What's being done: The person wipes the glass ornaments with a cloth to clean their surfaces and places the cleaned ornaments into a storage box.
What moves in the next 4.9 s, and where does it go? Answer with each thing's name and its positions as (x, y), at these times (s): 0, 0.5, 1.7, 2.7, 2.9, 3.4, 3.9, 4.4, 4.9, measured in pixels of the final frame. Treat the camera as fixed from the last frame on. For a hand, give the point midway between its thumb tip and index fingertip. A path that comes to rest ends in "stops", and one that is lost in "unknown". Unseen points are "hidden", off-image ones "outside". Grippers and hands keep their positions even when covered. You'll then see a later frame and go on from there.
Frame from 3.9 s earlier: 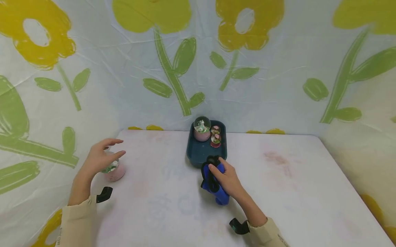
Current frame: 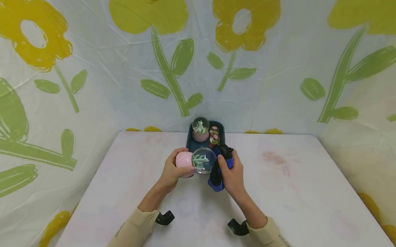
snow globe with pink base: (196, 162) (203, 167) (202, 166) (203, 164) (199, 166) (200, 169) (204, 165) (204, 162) (202, 167)
blue and black cloth: (220, 169) (219, 170) (218, 176) (215, 174) (212, 174) (217, 174) (220, 174) (219, 168) (218, 174)
left hand: (197, 159) (205, 164) (205, 164) (208, 158) (206, 160) (204, 162) (202, 159) (204, 158) (204, 164)
right hand: (227, 155) (229, 156) (222, 162) (219, 163) (214, 169) (222, 160) (231, 157) (227, 156) (217, 162)

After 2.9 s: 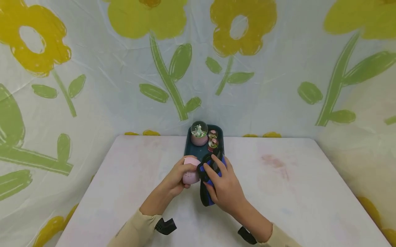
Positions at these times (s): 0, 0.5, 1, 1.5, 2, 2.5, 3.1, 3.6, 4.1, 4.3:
blue and black cloth: (210, 178) (215, 179) (218, 178) (217, 173) (216, 179) (220, 181) (210, 177) (219, 175) (214, 173) hidden
left hand: (204, 164) (202, 166) (200, 164) (202, 162) (202, 168) (197, 168) (200, 164) (198, 163) (196, 157) unknown
right hand: (212, 173) (220, 164) (229, 161) (225, 160) (215, 166) (221, 161) (216, 166) (221, 158) (225, 158) unknown

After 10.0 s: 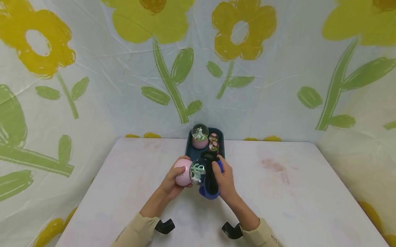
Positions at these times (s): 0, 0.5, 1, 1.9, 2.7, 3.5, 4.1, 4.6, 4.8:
snow globe with pink base: (192, 172) (193, 169) (195, 168) (192, 175) (195, 171) (192, 180) (193, 179) (197, 170) (197, 169)
blue and black cloth: (212, 177) (210, 177) (208, 177) (210, 178) (209, 177) (210, 186) (214, 185) (213, 176) (212, 174)
left hand: (194, 164) (193, 162) (200, 163) (195, 167) (197, 164) (198, 174) (196, 170) (197, 165) (198, 166)
right hand: (217, 161) (220, 163) (213, 161) (215, 163) (218, 162) (208, 174) (218, 168) (224, 163) (221, 163)

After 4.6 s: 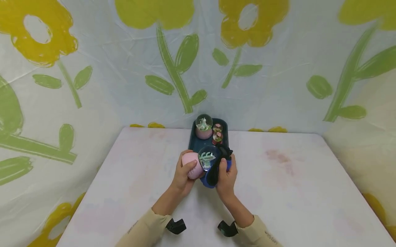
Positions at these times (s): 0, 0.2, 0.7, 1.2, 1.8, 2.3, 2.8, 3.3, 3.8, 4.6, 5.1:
snow globe with pink base: (201, 162) (201, 162) (197, 165) (196, 167) (194, 163) (194, 165) (197, 173) (196, 163) (197, 164) (199, 163) (200, 169)
blue and black cloth: (217, 168) (216, 167) (211, 177) (213, 175) (208, 173) (205, 178) (217, 178) (210, 173) (211, 172) (215, 171) (218, 165)
left hand: (201, 157) (202, 158) (204, 164) (197, 160) (198, 158) (202, 164) (201, 165) (198, 158) (202, 160) (201, 157) (207, 165)
right hand: (228, 156) (225, 156) (213, 165) (225, 156) (217, 162) (208, 170) (221, 164) (223, 162) (214, 163) (228, 154) (229, 152)

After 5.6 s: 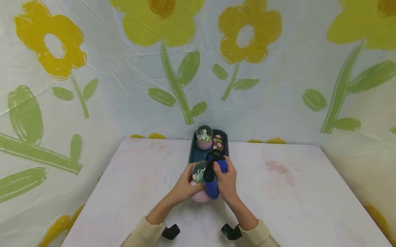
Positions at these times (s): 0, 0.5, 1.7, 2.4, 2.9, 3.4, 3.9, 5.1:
snow globe with pink base: (200, 182) (195, 178) (197, 175) (192, 172) (189, 176) (195, 173) (196, 168) (192, 174)
blue and black cloth: (214, 175) (230, 170) (214, 179) (207, 180) (208, 182) (215, 178) (213, 173) (207, 181)
left hand: (209, 174) (201, 171) (198, 167) (200, 170) (199, 175) (198, 167) (198, 163) (202, 167)
right hand: (221, 160) (240, 158) (222, 167) (208, 169) (211, 168) (221, 161) (220, 165) (212, 169)

